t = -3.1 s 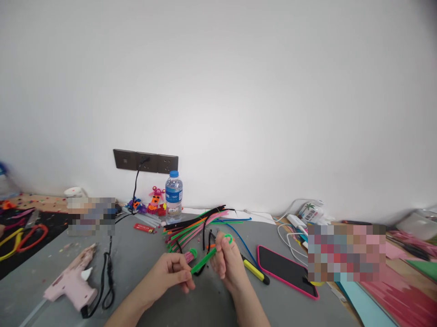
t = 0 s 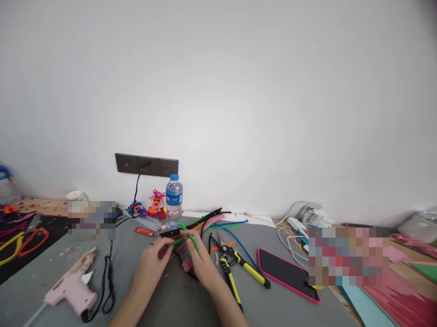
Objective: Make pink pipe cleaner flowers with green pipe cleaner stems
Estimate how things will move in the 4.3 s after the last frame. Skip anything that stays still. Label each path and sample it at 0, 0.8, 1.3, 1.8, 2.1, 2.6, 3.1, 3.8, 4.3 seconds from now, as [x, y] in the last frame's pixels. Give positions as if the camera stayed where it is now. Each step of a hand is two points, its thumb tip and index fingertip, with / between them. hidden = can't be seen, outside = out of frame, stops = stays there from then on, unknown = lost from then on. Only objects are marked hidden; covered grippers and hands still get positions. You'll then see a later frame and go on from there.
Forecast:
folded green pipe cleaners: [189, 236] [199, 226] [202, 225] [210, 218] [213, 213] [261, 223] [252, 218] [234, 216] [198, 225]
pair of long green pipe cleaners: [203, 231] [191, 230] [162, 214] [213, 213] [234, 222] [221, 228] [212, 233] stops
left hand: [172, 246]/[175, 246] [166, 238]/[165, 240] [123, 231]/[119, 234] [169, 227]/[166, 228] [183, 230]/[182, 233] [176, 235]/[177, 238] [170, 232]/[172, 229] [170, 238]/[165, 242] [170, 254]/[174, 250]
right hand: [189, 239]/[182, 235] [198, 231]/[192, 225] [201, 229]/[196, 221] [208, 219]/[203, 217] [218, 216]/[213, 214] [256, 222]/[259, 216] [253, 221]/[249, 215] [234, 216]/[231, 215] [201, 236]/[192, 230]

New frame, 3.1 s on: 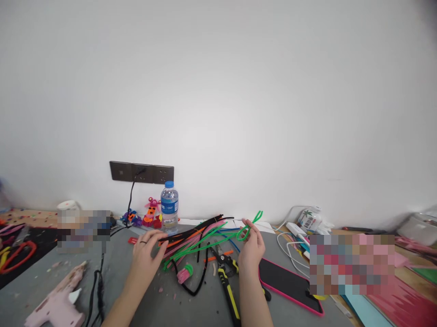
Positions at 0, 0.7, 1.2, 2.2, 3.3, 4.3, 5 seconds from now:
folded green pipe cleaners: [250, 225] [231, 223] [194, 234] [188, 239] [196, 235] [197, 233] [236, 228]
small bunch of green pipe cleaners: hidden hidden hidden [204, 236] [164, 215] [100, 189] [202, 240]
left hand: [165, 242]/[167, 238] [165, 249]/[160, 253] [165, 266]/[170, 261] [167, 254]/[170, 252] [127, 229]/[125, 231] [128, 230]/[126, 229] [172, 247]/[170, 252]
right hand: [250, 228]/[246, 222] [231, 224]/[228, 222] [197, 245]/[188, 239] [192, 254]/[181, 245] [195, 246]/[189, 232] [195, 244]/[191, 231] [235, 229]/[237, 220]

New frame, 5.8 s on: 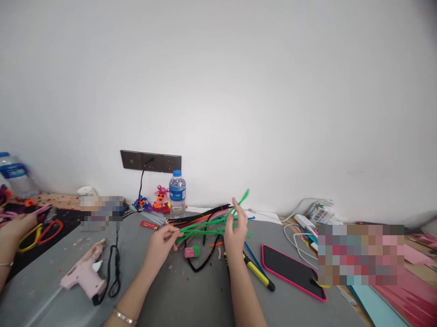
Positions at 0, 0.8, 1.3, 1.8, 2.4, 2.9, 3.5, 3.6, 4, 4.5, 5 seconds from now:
folded green pipe cleaners: [237, 206] [201, 226] [203, 223] [199, 223] [203, 218] [203, 216] [224, 212] [231, 212] [255, 221] [280, 219] [192, 220]
bunch of long green pipe cleaners: hidden hidden [215, 222] [213, 222] [196, 221] [161, 194] [215, 214] [223, 217] [222, 221] [218, 222] [217, 221]
left hand: [180, 231]/[179, 235] [170, 234]/[173, 236] [174, 248]/[179, 239] [175, 236]/[174, 232] [161, 221]/[151, 230] [111, 206]/[93, 224] [172, 211]/[162, 224] [178, 214]/[169, 226] [183, 226]/[178, 230] [182, 227]/[184, 223] [183, 223]/[183, 218]
right hand: [232, 215]/[231, 202] [203, 236]/[193, 226] [204, 235]/[194, 222] [201, 236]/[192, 222] [204, 232]/[197, 218] [205, 232]/[198, 218] [222, 215]/[217, 210] [230, 214]/[224, 208] [251, 222]/[260, 216] [265, 222]/[276, 210] [204, 233]/[201, 240]

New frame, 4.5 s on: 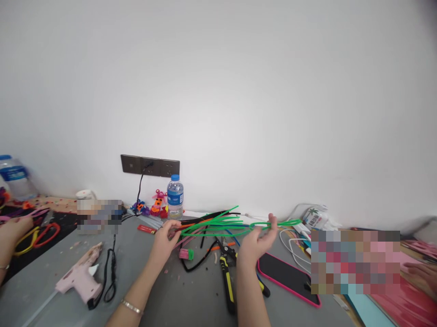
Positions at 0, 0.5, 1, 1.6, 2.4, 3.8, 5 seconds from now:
folded green pipe cleaners: [274, 224] [190, 224] [182, 232] [199, 226] [206, 242] [201, 226] [206, 225]
yellow and black wire cutters: [228, 259] [228, 259] [228, 259] [228, 259] [228, 259] [226, 264] [235, 275]
left hand: [179, 231]/[181, 227] [180, 227]/[180, 222] [179, 226]/[179, 229] [187, 235]/[190, 231] [203, 258]/[197, 261] [191, 237]/[196, 246] [187, 238]/[191, 245]
right hand: [260, 227]/[270, 215] [200, 237]/[197, 244] [193, 242]/[188, 247] [208, 220]/[206, 217] [201, 223]/[200, 226] [227, 275]/[233, 251] [240, 290]/[227, 279]

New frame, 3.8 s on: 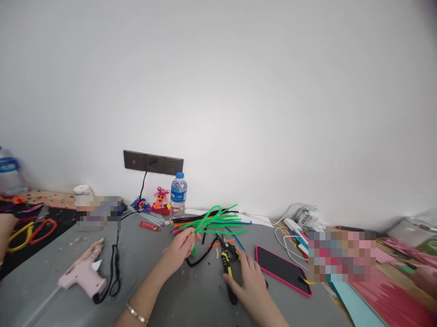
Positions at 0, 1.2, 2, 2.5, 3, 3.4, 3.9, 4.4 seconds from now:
folded green pipe cleaners: [205, 222] [209, 221] [202, 223] [207, 225] [210, 226] [214, 237] [216, 279] [216, 279]
yellow and black wire cutters: [229, 257] [241, 266] [218, 246] [222, 246] [226, 246] [264, 244] [270, 249] [242, 242]
left hand: [196, 232]/[200, 241] [191, 234]/[195, 240] [188, 230]/[193, 234] [191, 233]/[197, 236] [190, 233]/[196, 233] [195, 236]/[197, 247] [184, 230]/[189, 228] [181, 234]/[185, 228]
right hand: [229, 268]/[233, 246] [244, 280]/[231, 271] [227, 255]/[209, 252] [228, 254]/[212, 251] [222, 250]/[215, 251] [262, 244]/[256, 238] [258, 246]/[261, 239] [236, 251]/[244, 238]

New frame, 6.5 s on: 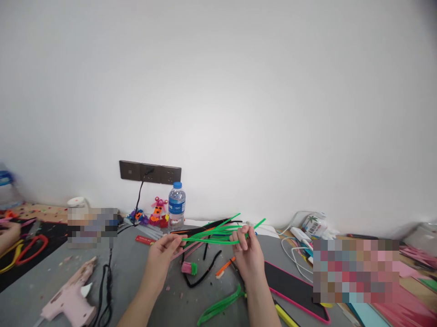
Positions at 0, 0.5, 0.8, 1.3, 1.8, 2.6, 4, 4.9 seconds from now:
a few green pipe cleaners: [225, 241] [191, 279] [191, 279] [192, 278] [191, 279] [192, 279] [202, 251] [205, 241]
left hand: [180, 237]/[180, 239] [188, 244]/[187, 233] [187, 244]/[182, 237] [188, 245]/[181, 242] [188, 243]/[173, 251] [189, 248]/[183, 238] [178, 237]/[175, 233] [185, 241]/[180, 238]
right hand: [251, 224]/[243, 233] [195, 256]/[190, 292] [194, 260]/[192, 295] [197, 255]/[189, 279] [192, 258]/[189, 296] [189, 276]/[190, 297] [183, 256]/[182, 242] [232, 229]/[223, 243]

